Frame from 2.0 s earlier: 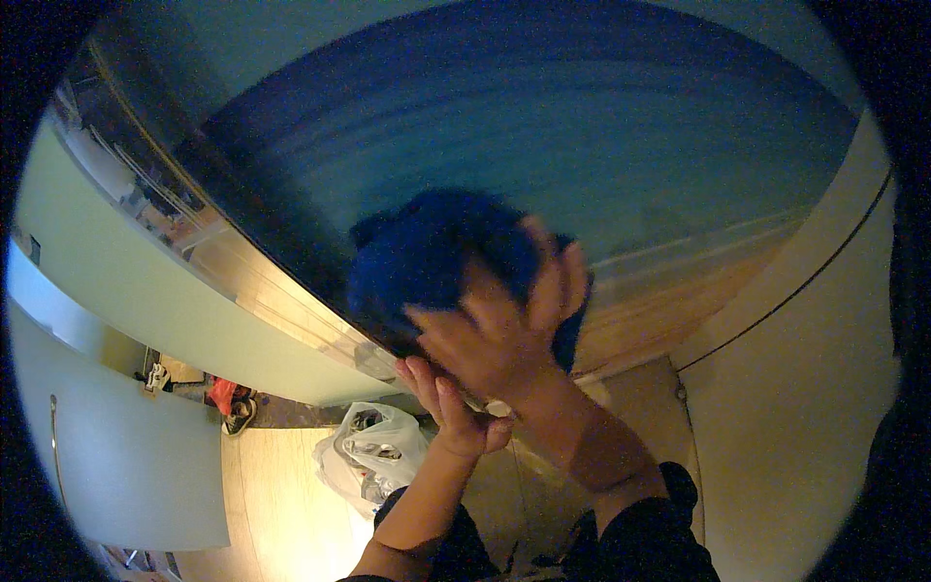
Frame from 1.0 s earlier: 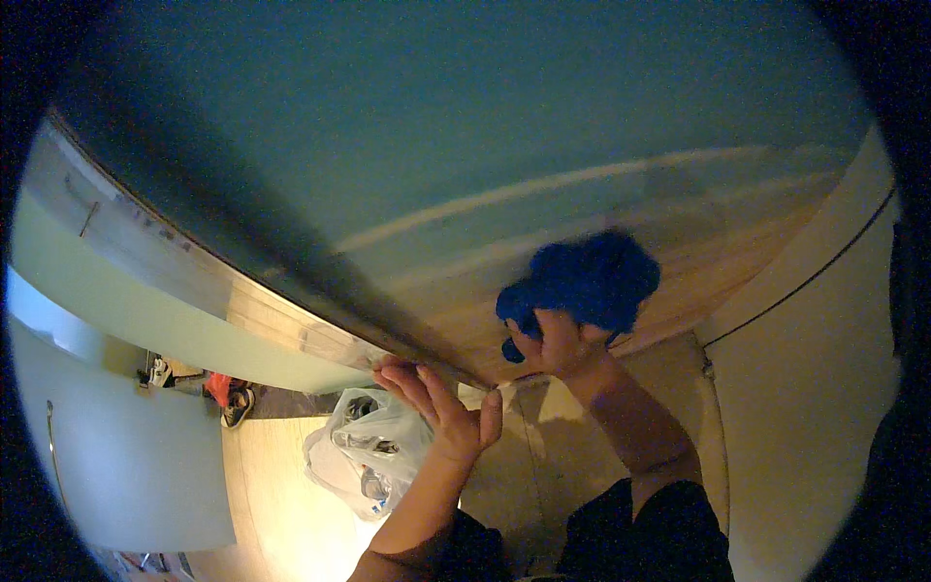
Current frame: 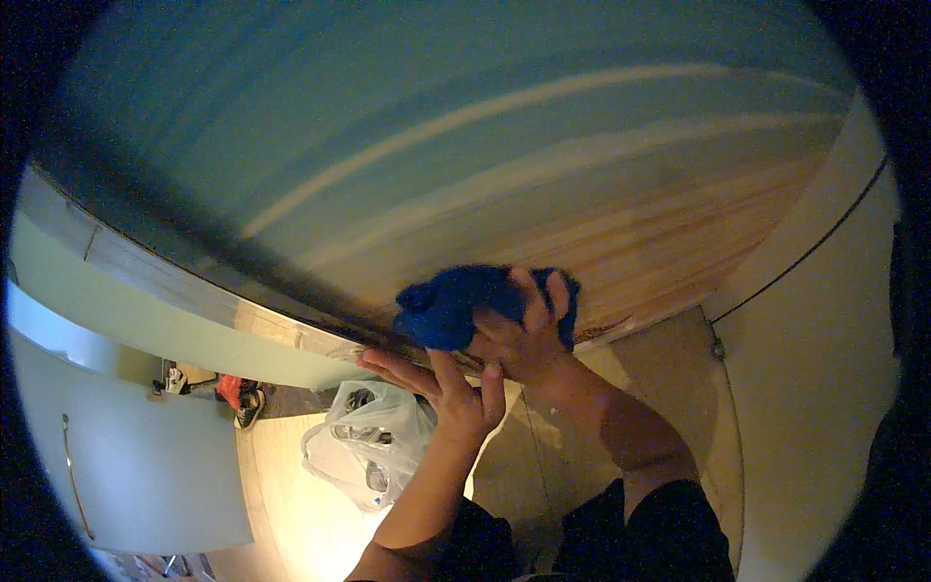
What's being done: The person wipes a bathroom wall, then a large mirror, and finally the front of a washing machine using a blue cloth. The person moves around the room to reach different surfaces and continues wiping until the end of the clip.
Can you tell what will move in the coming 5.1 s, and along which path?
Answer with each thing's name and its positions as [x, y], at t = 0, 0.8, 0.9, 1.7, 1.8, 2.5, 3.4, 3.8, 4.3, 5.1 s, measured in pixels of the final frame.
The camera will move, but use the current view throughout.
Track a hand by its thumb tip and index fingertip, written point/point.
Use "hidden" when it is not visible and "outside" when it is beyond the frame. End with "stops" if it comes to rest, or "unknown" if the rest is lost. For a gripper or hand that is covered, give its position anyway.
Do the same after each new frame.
blue cleaning cloth: [480, 303] [623, 217] [656, 218] [710, 219] [678, 243] [723, 218] [748, 211] [745, 159] [755, 225] [713, 260]
left hand: [493, 364]/[434, 330] [562, 343]/[531, 301] [572, 339]/[550, 294] [570, 322]/[543, 279] [579, 320]/[552, 278] [629, 315]/[609, 265] [684, 266]/[662, 208] [689, 269]/[660, 204] [684, 272]/[662, 211] [666, 297]/[654, 249]
right hand: [457, 342]/[455, 316] [549, 273]/[573, 237] [580, 261]/[608, 227] [662, 230]/[701, 206] [626, 261]/[662, 238] [685, 221]/[720, 202] [714, 211]/[747, 201] [705, 193]/[730, 158] [737, 221]/[757, 213] [691, 256]/[716, 250]

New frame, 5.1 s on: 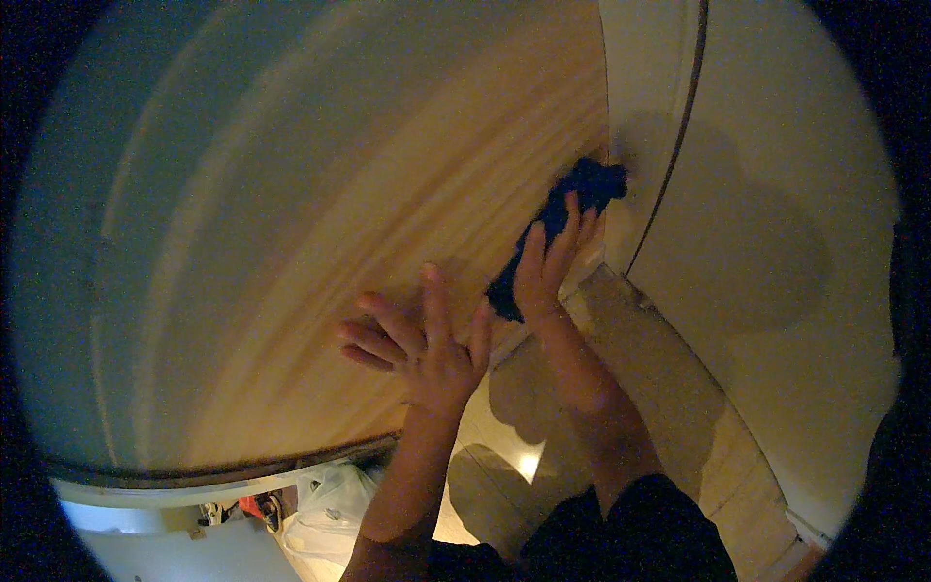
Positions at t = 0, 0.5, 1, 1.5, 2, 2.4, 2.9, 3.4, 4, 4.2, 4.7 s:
blue cleaning cloth: [561, 214] [499, 237] [572, 235] [449, 325] [510, 257] [411, 351] [451, 275] [351, 401] [376, 387] [334, 419] [396, 361]
left hand: [484, 312]/[428, 272] [497, 344]/[445, 304] [504, 342]/[452, 303] [465, 386]/[394, 344] [451, 375]/[387, 339] unknown
right hand: [524, 228]/[563, 197] [459, 285]/[468, 250] [550, 239]/[580, 218] [417, 374]/[412, 346] [465, 292]/[506, 250] [387, 401]/[379, 369] [404, 327]/[434, 279] [349, 439]/[329, 421] [368, 417]/[356, 402] [338, 451]/[324, 440] [367, 399]/[365, 381]

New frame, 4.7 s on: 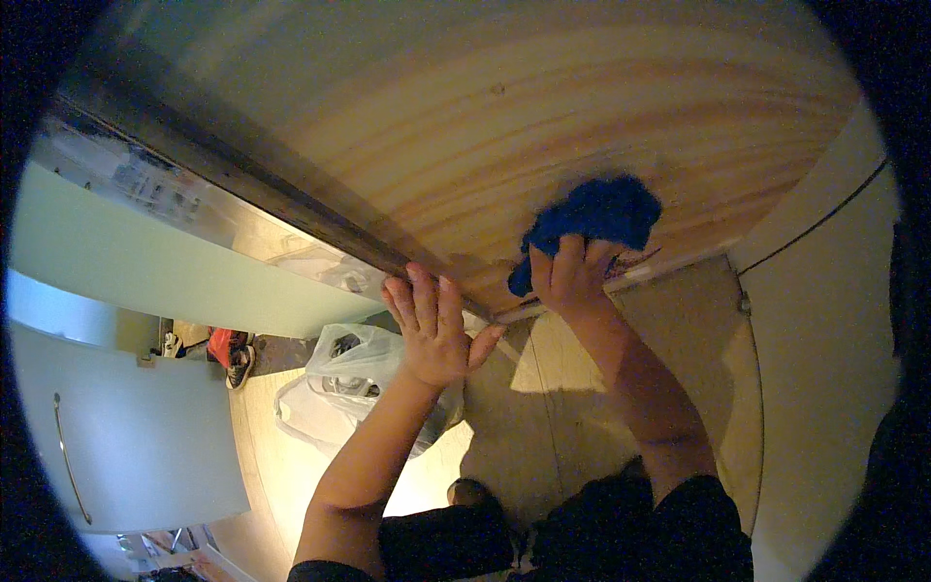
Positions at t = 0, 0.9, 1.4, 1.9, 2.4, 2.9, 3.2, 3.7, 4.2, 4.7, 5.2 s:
blue cleaning cloth: [592, 223] [585, 268] [522, 286] [606, 273] [636, 233] [609, 269] [655, 221] [674, 248] [720, 198] [722, 232] [697, 252]
left hand: [500, 330]/[441, 276] [508, 323]/[461, 274] [532, 329]/[511, 280] [537, 310]/[512, 262] [552, 299]/[547, 257] [578, 302]/[570, 254] [596, 290]/[590, 241] [610, 293]/[604, 244] [642, 289]/[641, 241] [640, 284]/[643, 236] [606, 313]/[600, 268]
right hand: [524, 251]/[540, 228] [549, 293]/[549, 270] [509, 322]/[501, 298] [566, 291]/[588, 274] [591, 254]/[613, 234] [573, 282]/[609, 263] [614, 243]/[639, 219] [662, 239]/[685, 238] [681, 209]/[711, 192] [712, 228]/[728, 226] [703, 243]/[713, 249]

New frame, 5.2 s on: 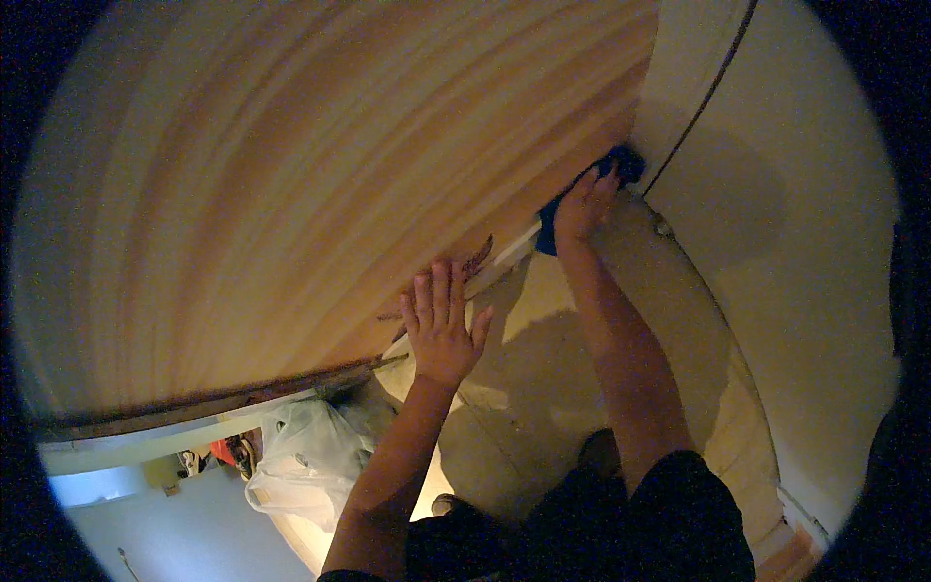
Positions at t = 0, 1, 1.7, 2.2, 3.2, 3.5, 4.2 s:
blue cleaning cloth: [589, 183] [562, 222] [474, 299] [440, 270] [398, 338] [430, 322] [466, 311]
left hand: [487, 310]/[455, 269] [519, 325]/[492, 286] [456, 347]/[451, 327] [432, 320]/[412, 311] [410, 357]/[401, 352] [428, 352]/[421, 342] [459, 326]/[466, 315]
right hand: [590, 172]/[611, 170] [590, 181]/[600, 190] [475, 278]/[483, 284] [459, 291]/[454, 265] [413, 358]/[386, 353] [442, 345]/[419, 337] [482, 322]/[467, 321]

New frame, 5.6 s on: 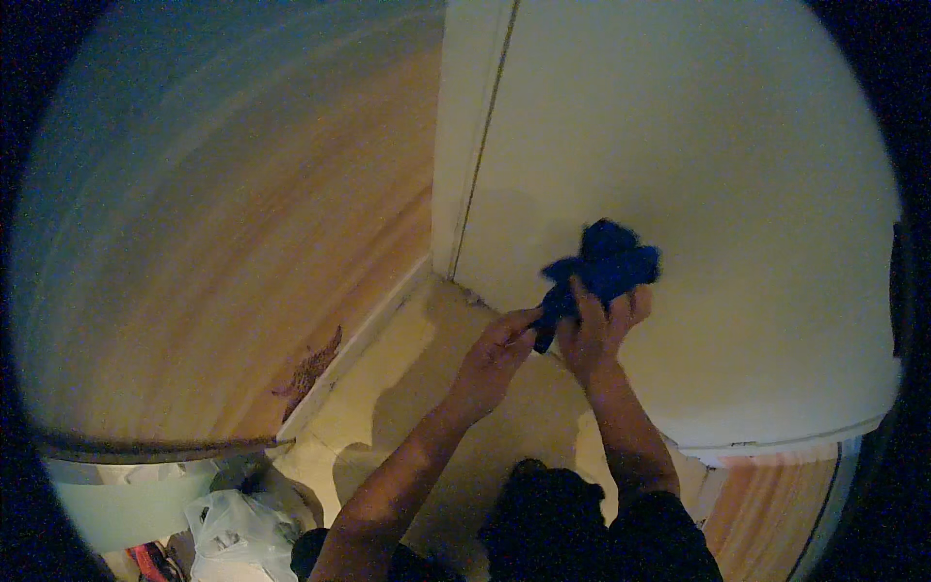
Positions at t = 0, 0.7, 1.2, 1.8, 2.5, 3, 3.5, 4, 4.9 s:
blue cleaning cloth: [599, 272] [607, 223] [587, 157] [584, 80] [535, 85] [668, 97] [703, 196] [635, 186] [770, 98]
left hand: [532, 337]/[535, 315] [564, 174]/[529, 135] [572, 180]/[537, 127] [560, 183]/[535, 159] [517, 146]/[513, 137] [594, 183]/[566, 148] [589, 209]/[561, 150] [588, 201]/[568, 139] [635, 177]/[623, 104]
right hand: [571, 305]/[583, 281] [594, 248]/[591, 224] [586, 194]/[577, 161] [587, 114]/[571, 75] [538, 123]/[522, 88] [644, 120]/[641, 85] [678, 210]/[679, 177] [626, 214]/[614, 181] [744, 118]/[761, 68]

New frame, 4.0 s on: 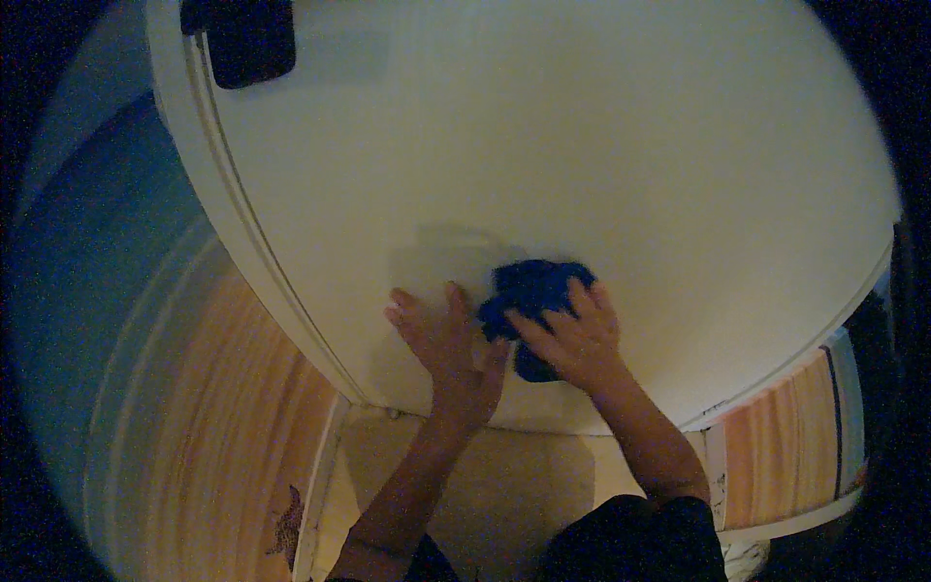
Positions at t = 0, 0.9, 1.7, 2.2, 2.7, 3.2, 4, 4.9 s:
blue cleaning cloth: [535, 301] [650, 167] [658, 202] [651, 305] [552, 324] [670, 310] [714, 331] [634, 287]
left hand: [498, 334]/[457, 287] [534, 287]/[497, 231] [546, 331]/[499, 266] [511, 334]/[444, 266] [512, 345]/[445, 270] [566, 370]/[499, 302] [641, 423]/[625, 352] [623, 433]/[567, 364]
right hand: [536, 330]/[514, 309] [626, 198]/[634, 144] [634, 235]/[645, 180] [623, 330]/[630, 300] [545, 348]/[535, 335] [637, 326]/[662, 301] [682, 353]/[714, 319] [620, 336]/[626, 312]

